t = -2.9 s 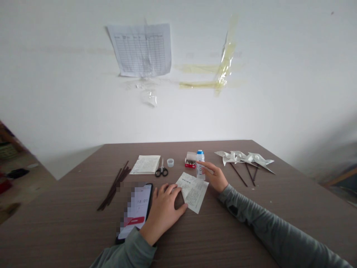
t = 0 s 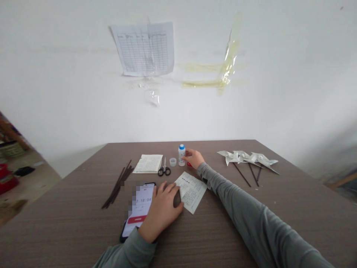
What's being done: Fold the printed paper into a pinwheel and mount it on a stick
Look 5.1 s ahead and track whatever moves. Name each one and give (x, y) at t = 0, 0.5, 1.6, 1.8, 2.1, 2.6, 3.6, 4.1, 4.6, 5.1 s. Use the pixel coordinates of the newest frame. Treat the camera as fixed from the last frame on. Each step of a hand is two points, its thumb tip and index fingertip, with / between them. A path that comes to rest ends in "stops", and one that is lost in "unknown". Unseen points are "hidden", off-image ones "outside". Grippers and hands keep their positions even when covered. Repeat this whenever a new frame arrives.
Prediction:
left hand: (179, 203)/(180, 188) (180, 203)/(181, 188) (182, 203)/(185, 188) (183, 203)/(185, 189) (185, 204)/(186, 190) (185, 204)/(186, 191) (186, 203)/(186, 191) (185, 203)/(187, 191) (185, 204)/(188, 189) (187, 202)/(192, 190)
right hand: (181, 159)/(179, 154) (190, 163)/(186, 158) (198, 200)/(194, 200) (197, 208)/(195, 203) (197, 210)/(195, 205) (201, 203)/(193, 201) (198, 193)/(195, 191) (197, 195)/(196, 195) stops

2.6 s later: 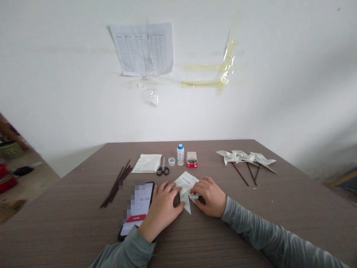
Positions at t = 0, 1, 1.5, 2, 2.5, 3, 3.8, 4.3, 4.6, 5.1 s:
left hand: (181, 202)/(182, 190) (182, 202)/(182, 190) (180, 202)/(183, 190) (180, 202)/(184, 188) (183, 201)/(188, 189) (184, 201)/(189, 191) (183, 201)/(188, 188) (182, 201)/(189, 191) stops
right hand: (196, 202)/(189, 199) (194, 192)/(191, 190) (193, 194)/(191, 194) (194, 194)/(192, 194) (193, 194)/(191, 195) (194, 194)/(189, 193) stops

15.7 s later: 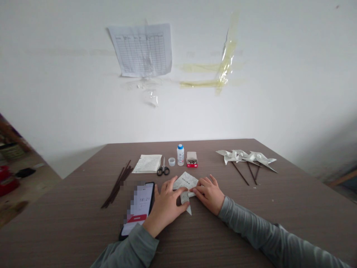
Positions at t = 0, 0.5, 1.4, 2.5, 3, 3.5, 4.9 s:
left hand: (185, 203)/(187, 191) (184, 203)/(187, 191) (184, 203)/(186, 188) (179, 197)/(184, 183) (174, 196)/(183, 181) (173, 194)/(182, 184) (174, 195)/(178, 185)
right hand: (192, 189)/(190, 196) (192, 190)/(189, 196) (193, 188)/(190, 193) (197, 183)/(193, 188) (201, 189)/(190, 186) (202, 192)/(194, 189) (200, 179)/(192, 176)

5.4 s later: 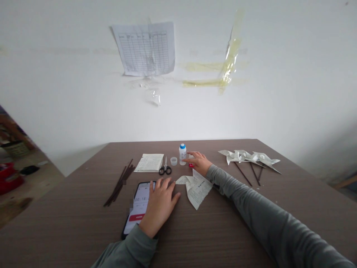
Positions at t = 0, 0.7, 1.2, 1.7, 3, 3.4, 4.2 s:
white glue bottle with blue top: (182, 154) (183, 155) (189, 152) (207, 163) (203, 171) (199, 173) (198, 174)
left hand: (174, 193)/(176, 184) (173, 193)/(176, 185) (173, 193)/(175, 182) (174, 193)/(177, 181) (188, 194)/(186, 185) (189, 199)/(187, 185) (188, 200)/(186, 185)
right hand: (194, 163)/(180, 160) (193, 163)/(177, 158) (192, 162)/(183, 156) (209, 167)/(199, 161) (197, 175)/(202, 178) (192, 177)/(200, 179) (191, 179)/(200, 180)

